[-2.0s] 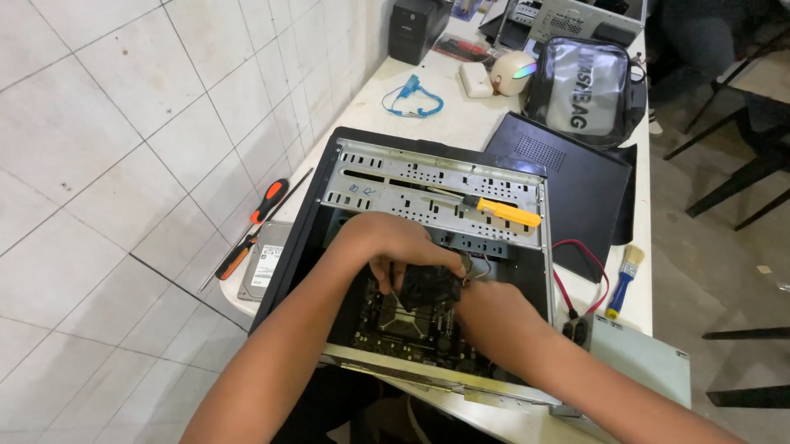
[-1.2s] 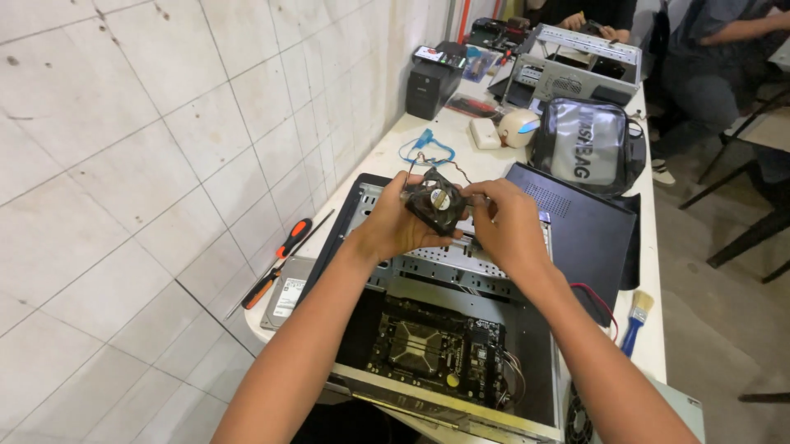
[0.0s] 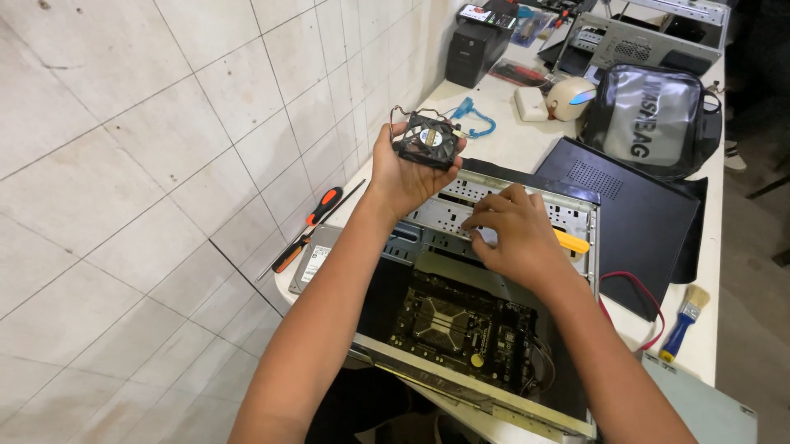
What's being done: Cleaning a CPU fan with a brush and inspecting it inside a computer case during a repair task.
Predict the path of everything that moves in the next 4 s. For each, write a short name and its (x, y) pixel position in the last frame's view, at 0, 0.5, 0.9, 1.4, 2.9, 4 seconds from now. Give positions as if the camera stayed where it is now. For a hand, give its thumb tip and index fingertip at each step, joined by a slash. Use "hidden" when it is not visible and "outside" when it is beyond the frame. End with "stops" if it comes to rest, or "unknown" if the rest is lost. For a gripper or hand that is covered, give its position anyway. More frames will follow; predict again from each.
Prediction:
right hand: (474, 235)/(470, 233) (472, 222)/(470, 222) (541, 185)/(542, 179) (440, 293)/(454, 307) (386, 260)/(394, 258) (429, 269)/(440, 277)

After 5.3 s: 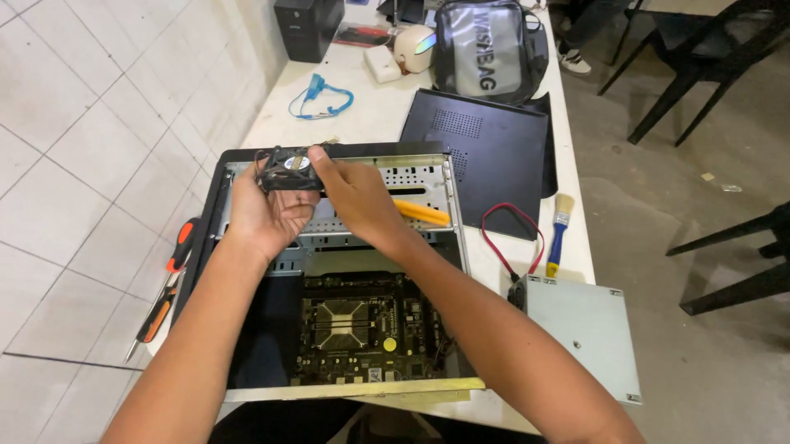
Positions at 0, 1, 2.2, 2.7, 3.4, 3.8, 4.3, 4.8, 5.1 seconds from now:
black CPU fan: (293, 168) (307, 146) (306, 157) (305, 157) (305, 157) (306, 156) (294, 148) (295, 146) (270, 138)
left hand: (276, 156)/(294, 170) (282, 154)/(287, 171) (290, 138)/(280, 178) (290, 138)/(280, 178) (290, 138)/(279, 178) (289, 136)/(276, 178) (269, 130)/(270, 175) (276, 132)/(285, 166) (248, 130)/(263, 154)
right hand: (316, 149)/(337, 210) (332, 146)/(335, 190) (326, 149)/(339, 198) (328, 151)/(335, 197) (327, 148)/(336, 198) (326, 146)/(337, 196) (344, 134)/(337, 182) (350, 159)/(340, 155) (386, 138)/(382, 123)

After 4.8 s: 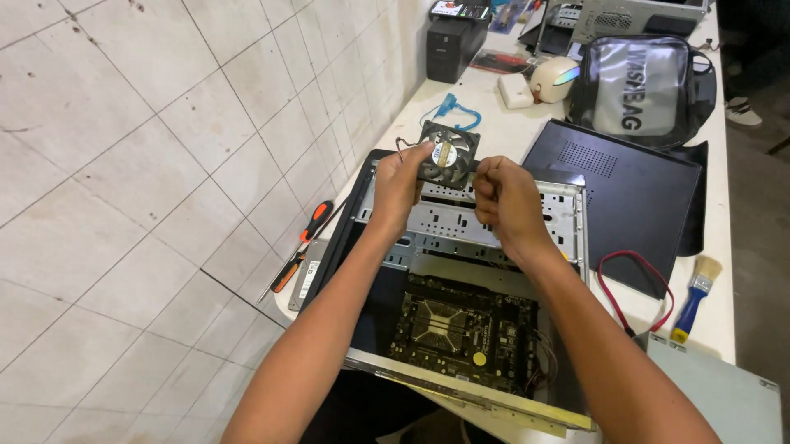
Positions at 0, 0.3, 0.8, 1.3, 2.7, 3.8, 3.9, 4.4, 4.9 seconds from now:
black CPU fan: (446, 155) (423, 146) (382, 130) (384, 126) (395, 125) (411, 134) (413, 137) (394, 141) (380, 139)
paintbrush with blue and yellow handle: (695, 297) (695, 297) (695, 297) (695, 297) (695, 297) (772, 242) (715, 168) (417, 116) (416, 149)
left hand: (433, 141)/(432, 172) (409, 136)/(413, 158) (372, 140)/(391, 145) (372, 135)/(394, 135) (383, 133)/(404, 139) (397, 139)/(414, 131) (402, 139)/(423, 134) (400, 136)/(390, 132) (347, 121)/(374, 128)
right hand: (489, 175)/(480, 170) (529, 162)/(527, 148) (547, 143)/(544, 160) (386, 177)/(385, 174) (584, 328)/(581, 332) (770, 253)/(754, 280) (728, 185)/(706, 214) (443, 140)/(433, 132) (442, 168)/(425, 146)

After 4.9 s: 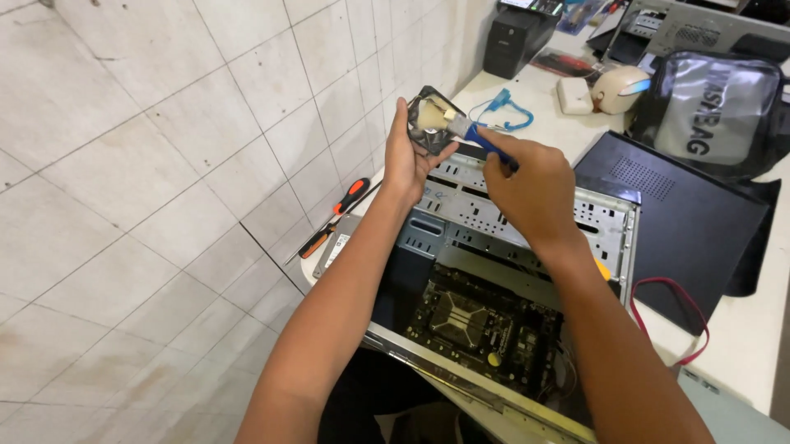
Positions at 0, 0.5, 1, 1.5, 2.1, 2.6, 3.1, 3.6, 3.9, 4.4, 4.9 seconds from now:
black CPU fan: (433, 120) (435, 120) (426, 113) (439, 122) (442, 123) (439, 126) (439, 123) (433, 121) (441, 123) (444, 126) (489, 167)
paintbrush with blue and yellow handle: (474, 133) (469, 131) (448, 154) (465, 149) (465, 151) (468, 144) (469, 138) (456, 156) (460, 160) (467, 151) (587, 171)
left hand: (404, 95)/(428, 108) (410, 104)/(421, 111) (401, 102)/(412, 113) (415, 109)/(433, 117) (414, 107)/(430, 115) (416, 109)/(434, 119) (416, 107)/(430, 113) (409, 110)/(426, 115) (414, 112)/(432, 115) (419, 113)/(438, 116) (493, 133)/(507, 145)
right hand: (496, 157)/(482, 132) (490, 155)/(473, 133) (466, 180)/(448, 160) (484, 168)/(468, 142) (486, 171)/(467, 145) (488, 163)/(472, 140) (489, 160)/(473, 142) (476, 176)/(458, 152) (481, 178)/(462, 155) (487, 169)/(471, 149) (598, 212)/(615, 200)

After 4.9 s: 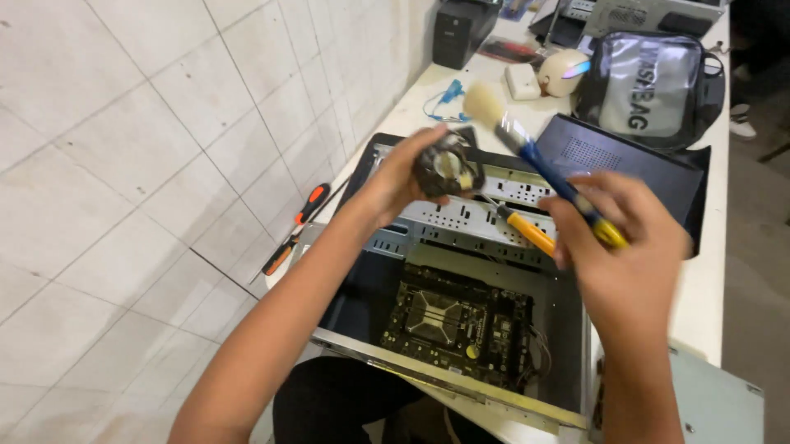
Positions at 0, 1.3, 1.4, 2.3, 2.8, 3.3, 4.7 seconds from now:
black CPU fan: (447, 165) (482, 191) stops
paintbrush with blue and yellow handle: (541, 163) (563, 278) (576, 260) (538, 279) (535, 276) (531, 272) (569, 269)
left hand: (446, 132)/(463, 141) (477, 167)/(509, 163) (483, 186)/(515, 169) (495, 175)/(522, 173) (493, 167)/(517, 168) (496, 172)/(523, 169) (500, 171)/(526, 162)
right hand: (555, 202)/(569, 190) (593, 301)/(585, 282) (589, 301)/(590, 277) (560, 301)/(554, 287) (552, 303)/(549, 289) (546, 298)/(544, 286) (590, 307)/(587, 285)

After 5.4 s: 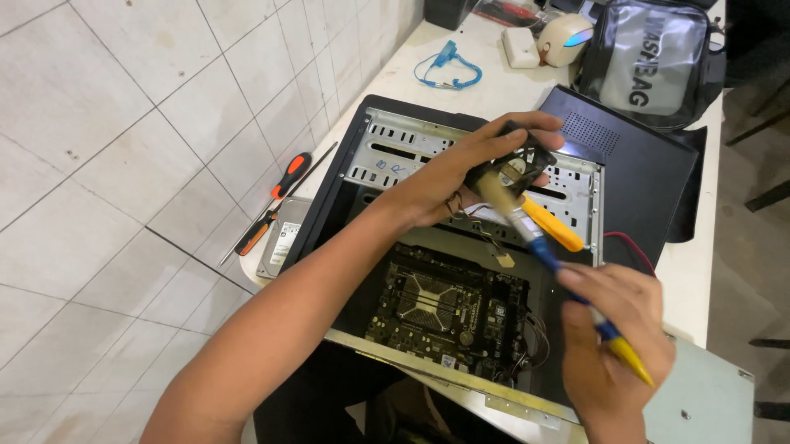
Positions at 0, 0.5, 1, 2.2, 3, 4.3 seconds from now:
paintbrush with blue and yellow handle: (553, 264) (596, 259) (582, 279) (577, 263) (561, 268) (556, 259)
left hand: (522, 139)/(559, 127) (521, 139)/(561, 129) (526, 145)/(563, 123) (525, 143)/(561, 125) (517, 133)/(557, 122) (511, 120)/(563, 157)
right hand: (569, 294)/(568, 281) (613, 297)/(608, 270) (620, 293)/(605, 282) (593, 307)/(589, 282) (583, 292)/(575, 275) (574, 296)/(572, 270)

